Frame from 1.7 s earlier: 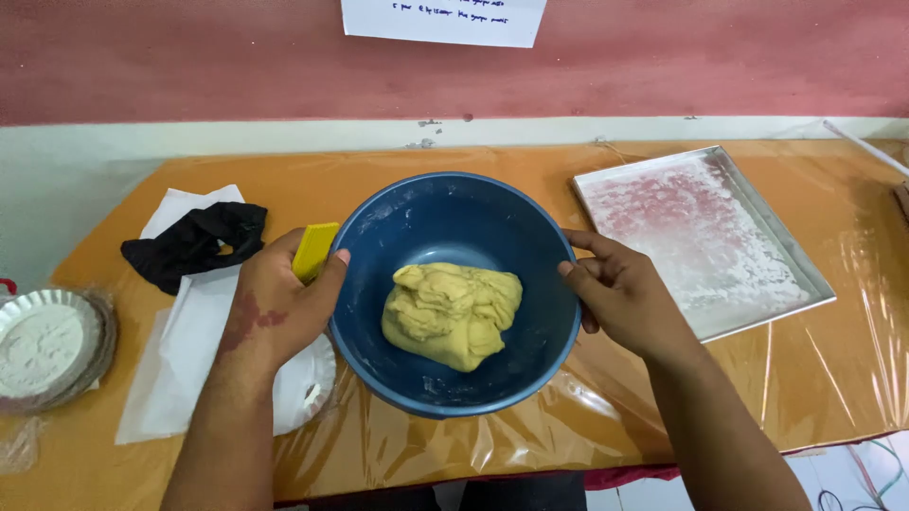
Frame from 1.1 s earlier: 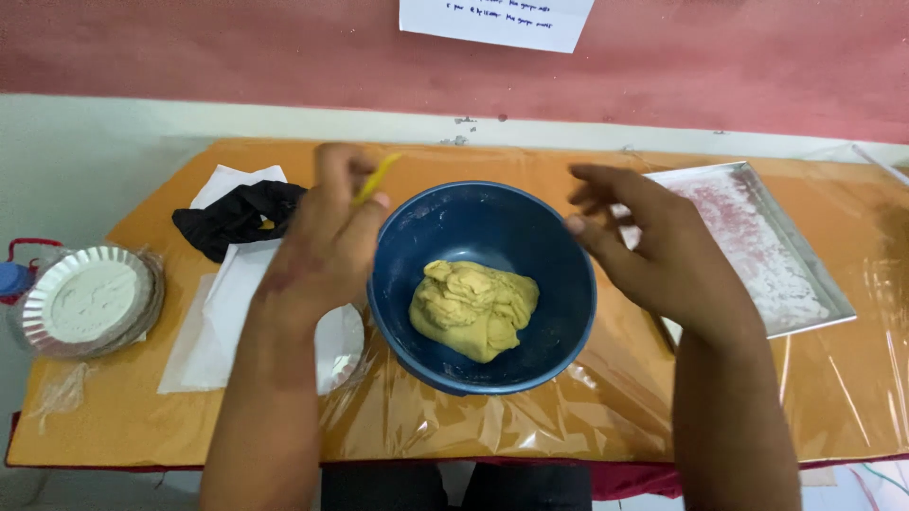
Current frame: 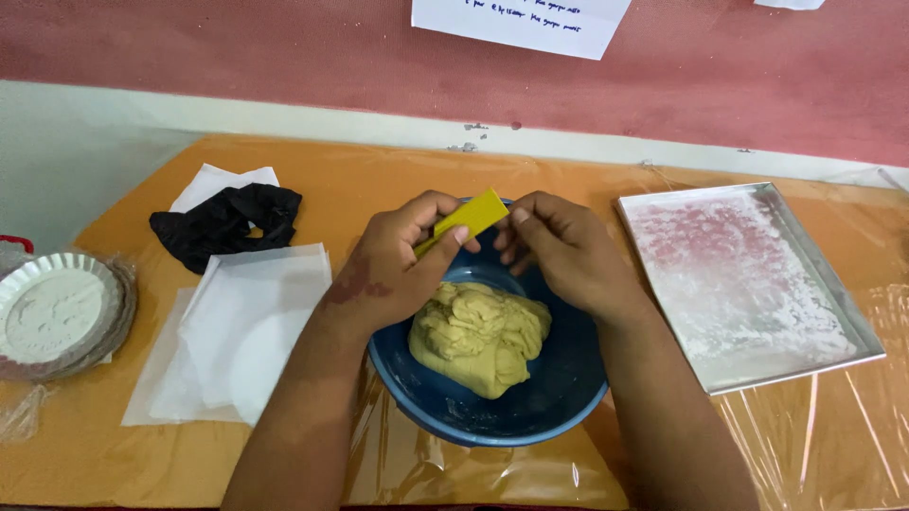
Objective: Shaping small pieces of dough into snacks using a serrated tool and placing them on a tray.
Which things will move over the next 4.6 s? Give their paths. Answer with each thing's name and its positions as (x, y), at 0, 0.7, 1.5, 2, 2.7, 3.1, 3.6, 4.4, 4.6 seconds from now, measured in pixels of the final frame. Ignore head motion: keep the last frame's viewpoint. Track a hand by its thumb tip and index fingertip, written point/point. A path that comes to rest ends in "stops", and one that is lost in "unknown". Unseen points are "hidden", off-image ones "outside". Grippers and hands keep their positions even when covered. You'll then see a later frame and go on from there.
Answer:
yellow ridged tool: (466, 221) (459, 217) (469, 225) (474, 244) (472, 243) (472, 240) (469, 238) (473, 245) (467, 231)
left hand: (456, 226)/(475, 227) (454, 225)/(472, 228) (463, 239)/(476, 239) (476, 286)/(471, 228) (477, 284)/(474, 206) (474, 282)/(471, 212) (472, 271)/(472, 205) (466, 276)/(466, 239) (464, 266)/(469, 238)
right hand: (520, 211)/(496, 223) (488, 288)/(467, 286) (495, 287)/(479, 284) (489, 285)/(465, 276) (486, 280)/(462, 272) (487, 269)/(466, 269) (481, 271)/(464, 270) (510, 236)/(495, 231) (504, 227)/(486, 224)

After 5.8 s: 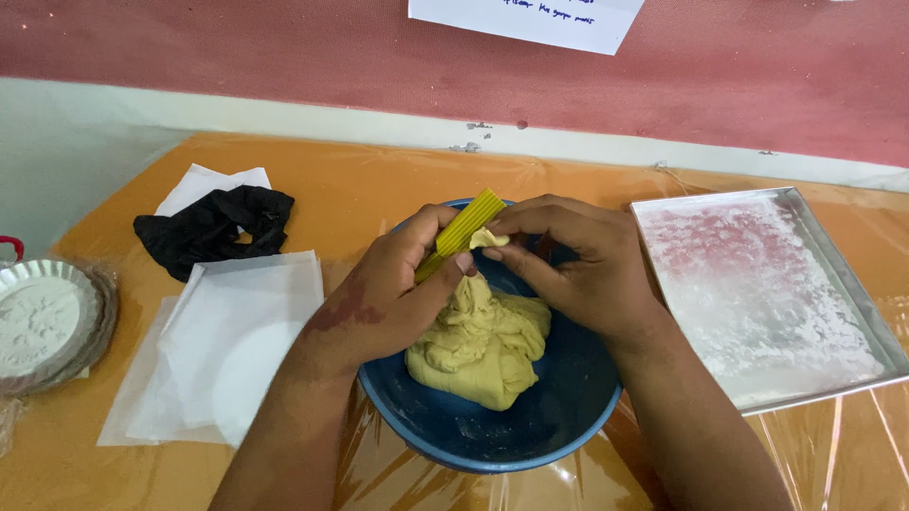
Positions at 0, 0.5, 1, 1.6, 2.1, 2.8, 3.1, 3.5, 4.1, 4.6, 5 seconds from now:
yellow ridged tool: (463, 230) (476, 225) (476, 239) (472, 241) (474, 251) (456, 255) (459, 263) (455, 259) stops
small piece of dough: (489, 238) (471, 243) (475, 247) (478, 248) (490, 229) (482, 254) (482, 262) (483, 252) (488, 251) (481, 244) (478, 248)
left hand: (458, 253)/(474, 244) (459, 244)/(480, 250) (474, 256)/(480, 267) (466, 252)/(461, 292) (455, 239)/(458, 286) (480, 261)/(478, 270) (480, 282)/(479, 272) (478, 269)/(477, 276) (473, 255)/(472, 280) (470, 261)/(459, 288) (472, 263)/(454, 294)
right hand: (484, 239)/(485, 221) (474, 258)/(472, 239) (482, 248)/(478, 223) (481, 276)/(481, 194) (491, 234)/(474, 215) (493, 243)/(490, 224) (489, 249)/(483, 234) (493, 245)/(479, 228) (503, 231)/(481, 230) (493, 253)/(477, 234) (497, 251)/(480, 239)

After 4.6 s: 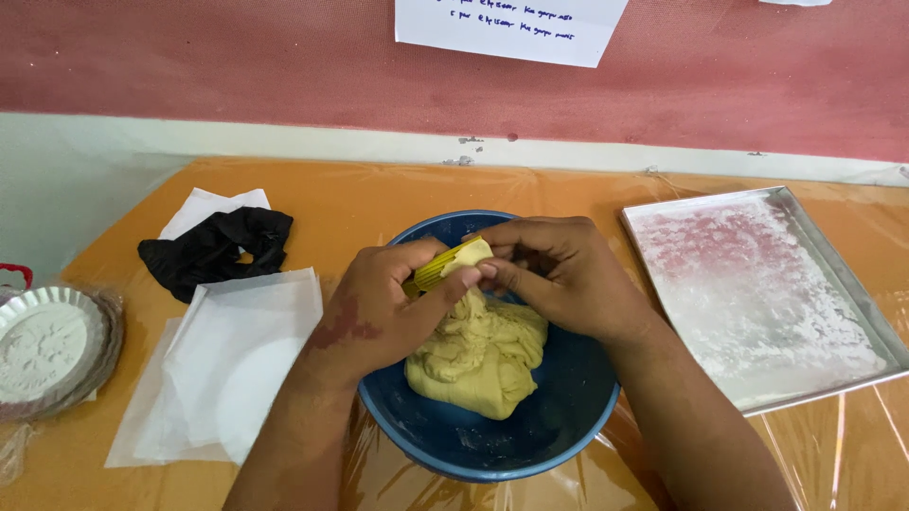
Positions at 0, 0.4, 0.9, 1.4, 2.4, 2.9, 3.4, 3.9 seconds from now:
left hand: (461, 273)/(452, 299) (462, 274)/(447, 305) (467, 267)/(459, 281) (465, 276)/(468, 270) (453, 268)/(449, 294) (461, 270)/(454, 299) (453, 280)/(460, 289) (457, 276)/(481, 281)

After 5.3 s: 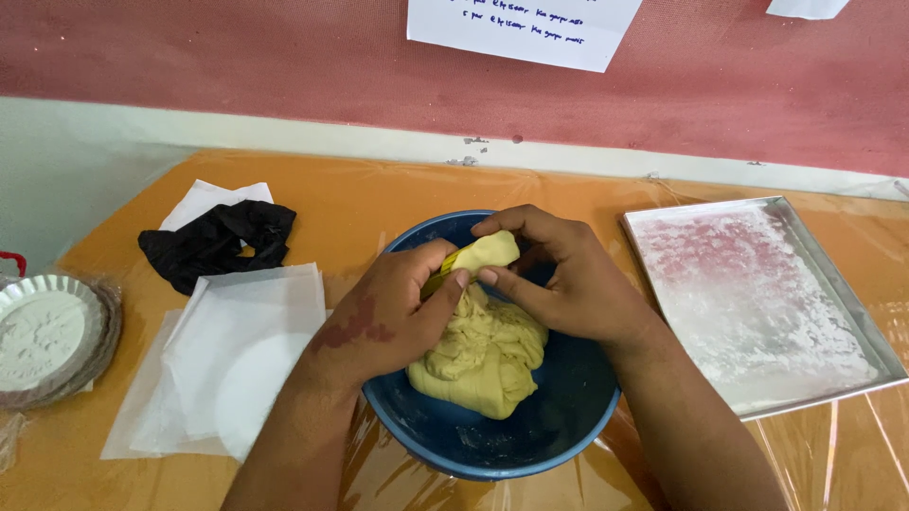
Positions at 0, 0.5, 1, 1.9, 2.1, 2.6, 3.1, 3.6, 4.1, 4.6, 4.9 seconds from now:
small piece of dough: (487, 253) (484, 252) (485, 263) (479, 268) (481, 270) (485, 267) (482, 251) (494, 249) (494, 253) (492, 258) (498, 266)
left hand: (456, 273)/(458, 291) (454, 267)/(455, 293) (472, 274)/(461, 292) (480, 287)/(453, 303) (476, 281)/(457, 300) (469, 276)/(456, 302) (452, 265)/(454, 293) (453, 276)/(466, 289) (450, 269)/(468, 293) (454, 264)/(460, 302) (460, 266)/(463, 302)
right hand: (482, 269)/(472, 227) (484, 265)/(472, 219) (490, 268)/(473, 235) (493, 260)/(471, 244) (488, 259)/(471, 249) (510, 243)/(486, 248) (497, 264)/(473, 214) (484, 265)/(479, 212) (486, 271)/(478, 221) (481, 279)/(469, 236) (488, 265)/(476, 252)

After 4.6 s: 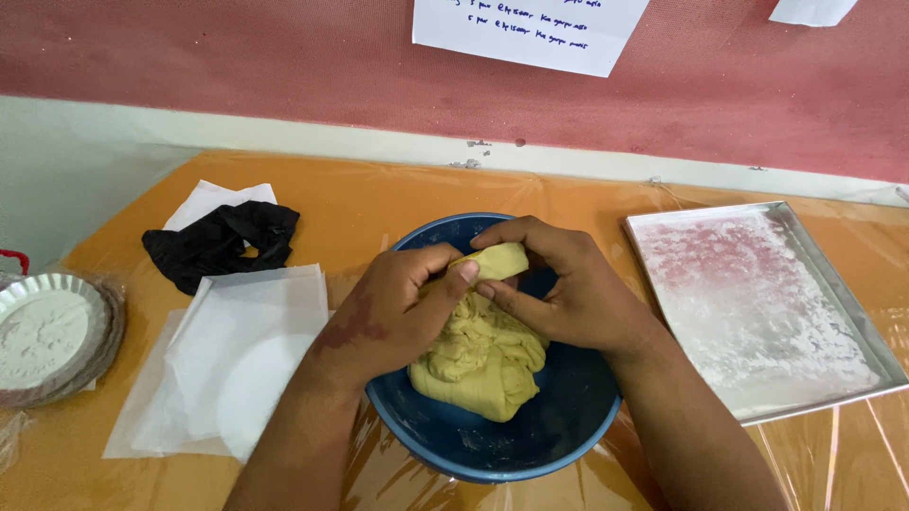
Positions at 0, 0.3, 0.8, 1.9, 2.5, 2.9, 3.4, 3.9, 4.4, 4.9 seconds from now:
yellow ridged tool: (459, 264) (467, 269) (453, 281) (457, 275) (459, 279) (462, 264) (464, 259) (449, 266) stops
left hand: (458, 267)/(463, 305) (464, 269)/(467, 305) (472, 293)/(472, 308) (467, 276)/(473, 297) (468, 291)/(473, 308) (460, 283)/(474, 308) (461, 271)/(472, 301) (462, 276)/(457, 299) (467, 286)/(456, 302) (458, 281)/(461, 300)
right hand: (485, 282)/(474, 239) (492, 268)/(480, 255) (504, 252)/(482, 244) (509, 257)/(485, 243) (504, 247)/(481, 260) (489, 268)/(479, 211) (489, 269)/(485, 214) (508, 266)/(485, 204) stops

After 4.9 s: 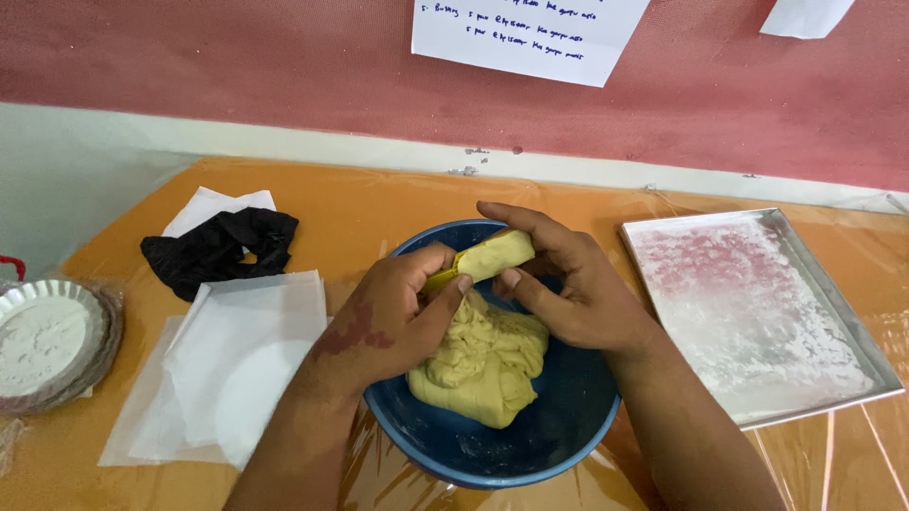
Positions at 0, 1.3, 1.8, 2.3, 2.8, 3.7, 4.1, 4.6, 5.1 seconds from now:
left hand: (457, 286)/(459, 305) (449, 256)/(456, 300) (457, 281)/(466, 300) (452, 277)/(466, 298) (474, 295)/(468, 298) (444, 238)/(422, 307) (439, 237)/(426, 306) (468, 288)/(454, 305) (465, 274)/(439, 317)
right hand: (510, 272)/(488, 206) (510, 272)/(484, 216) (512, 267)/(486, 212) (512, 268)/(486, 212) (511, 256)/(486, 233) (533, 245)/(494, 220) (529, 246)/(495, 214) (503, 258)/(496, 234) (512, 257)/(484, 246)

